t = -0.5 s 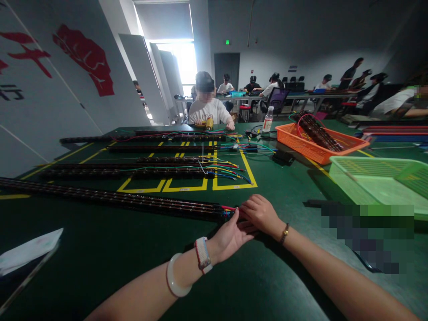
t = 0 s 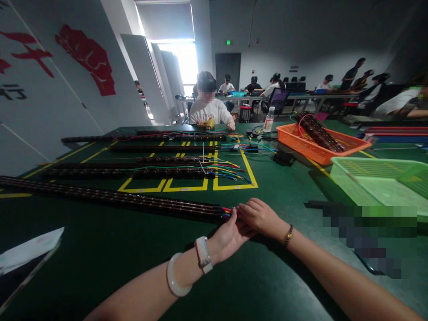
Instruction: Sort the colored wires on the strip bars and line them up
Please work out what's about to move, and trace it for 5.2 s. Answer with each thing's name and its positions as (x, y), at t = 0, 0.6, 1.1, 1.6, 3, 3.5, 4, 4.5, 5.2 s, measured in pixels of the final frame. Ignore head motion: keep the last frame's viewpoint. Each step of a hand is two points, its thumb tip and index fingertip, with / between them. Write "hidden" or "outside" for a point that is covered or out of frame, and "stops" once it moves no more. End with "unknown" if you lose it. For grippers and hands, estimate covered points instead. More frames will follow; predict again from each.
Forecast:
left hand: (235, 207)/(248, 213) (235, 207)/(252, 216) (237, 208)/(256, 218) (237, 208)/(253, 218) (237, 210)/(250, 218) (237, 211)/(248, 223) (244, 217)/(251, 224) (247, 220)/(251, 226) (248, 219)/(261, 231)
right hand: (242, 217)/(238, 214) (247, 215)/(251, 213) (244, 206)/(253, 215) (242, 194)/(246, 202) (243, 200)/(248, 205) (250, 215)/(257, 224) (248, 213)/(258, 214) (248, 213)/(250, 202) (239, 214)/(241, 210)

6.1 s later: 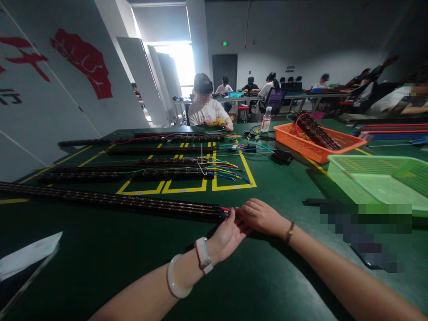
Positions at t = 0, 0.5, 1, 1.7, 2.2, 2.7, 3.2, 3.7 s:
left hand: (234, 207)/(246, 210) (234, 207)/(249, 210) (235, 208)/(250, 210) (234, 208)/(249, 214) (234, 209)/(249, 216) (233, 208)/(248, 220) (233, 208)/(246, 222) (237, 210)/(250, 219)
right hand: (243, 218)/(237, 216) (248, 216)/(249, 215) (244, 205)/(251, 212) (244, 201)/(251, 209) (247, 214)/(256, 219) (243, 199)/(245, 200) (247, 209)/(259, 221) (245, 209)/(254, 216)

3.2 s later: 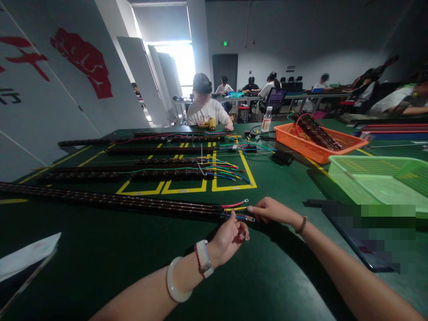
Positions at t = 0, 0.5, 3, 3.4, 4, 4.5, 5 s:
left hand: (233, 209)/(246, 224) (237, 211)/(250, 220) (239, 215)/(252, 227) (243, 219)/(252, 227) (242, 215)/(256, 221) (232, 206)/(241, 210) (233, 206)/(246, 210)

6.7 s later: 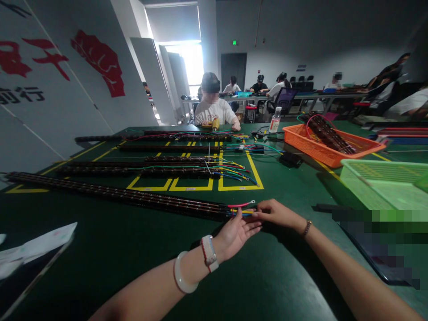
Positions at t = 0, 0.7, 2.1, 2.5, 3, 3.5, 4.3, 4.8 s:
left hand: (241, 207)/(255, 212) (241, 207)/(255, 215) (246, 213)/(256, 224) (247, 214)/(257, 224) (247, 212)/(261, 223) (240, 206)/(253, 214) (239, 206)/(258, 216) (239, 206)/(260, 217)
right hand: (253, 213)/(264, 219) (248, 199)/(250, 201) (252, 211)/(260, 208) (248, 211)/(244, 198) (246, 209)/(248, 210) (248, 213)/(247, 215) (252, 216)/(260, 216) (250, 208)/(258, 216)

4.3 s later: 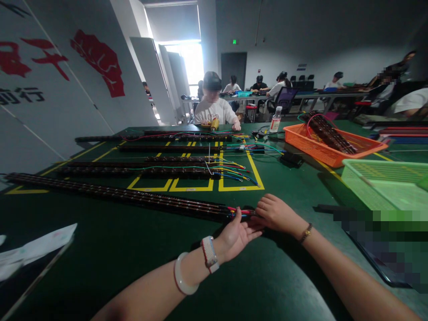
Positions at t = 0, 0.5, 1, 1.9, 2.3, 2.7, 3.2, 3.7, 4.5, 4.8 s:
left hand: (239, 207)/(259, 217) (240, 207)/(261, 218) (240, 208)/(259, 218) (238, 207)/(257, 216) (240, 207)/(255, 216) (240, 207)/(254, 213) (239, 207)/(256, 215) (251, 218)/(259, 226) (254, 221)/(258, 227) (253, 221)/(258, 226)
right hand: (253, 217)/(261, 217) (251, 209)/(259, 217) (247, 195)/(251, 202) (253, 212)/(263, 218) (252, 203)/(256, 208) (249, 198)/(253, 202) (253, 216)/(262, 225) (251, 211)/(260, 212) (249, 209)/(248, 193) (244, 214)/(242, 203)

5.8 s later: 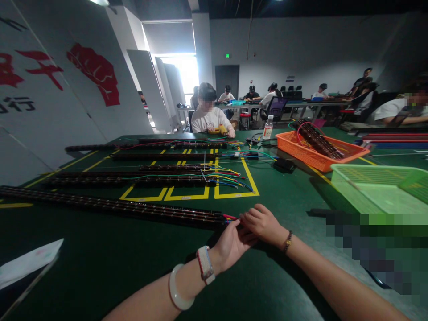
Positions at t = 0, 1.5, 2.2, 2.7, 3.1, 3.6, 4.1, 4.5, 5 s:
left hand: (242, 219)/(249, 221) (235, 214)/(252, 225) (237, 215)/(257, 229) (238, 213)/(257, 230) (238, 212)/(256, 228) (238, 212)/(255, 228) (238, 212)/(250, 220) stops
right hand: (244, 222)/(239, 221) (249, 222)/(253, 225) (244, 210)/(249, 216) (243, 200)/(245, 204) (247, 204)/(249, 207) (248, 216)/(259, 223) (245, 203)/(248, 208) (248, 208)/(257, 219) (249, 220)/(257, 233)

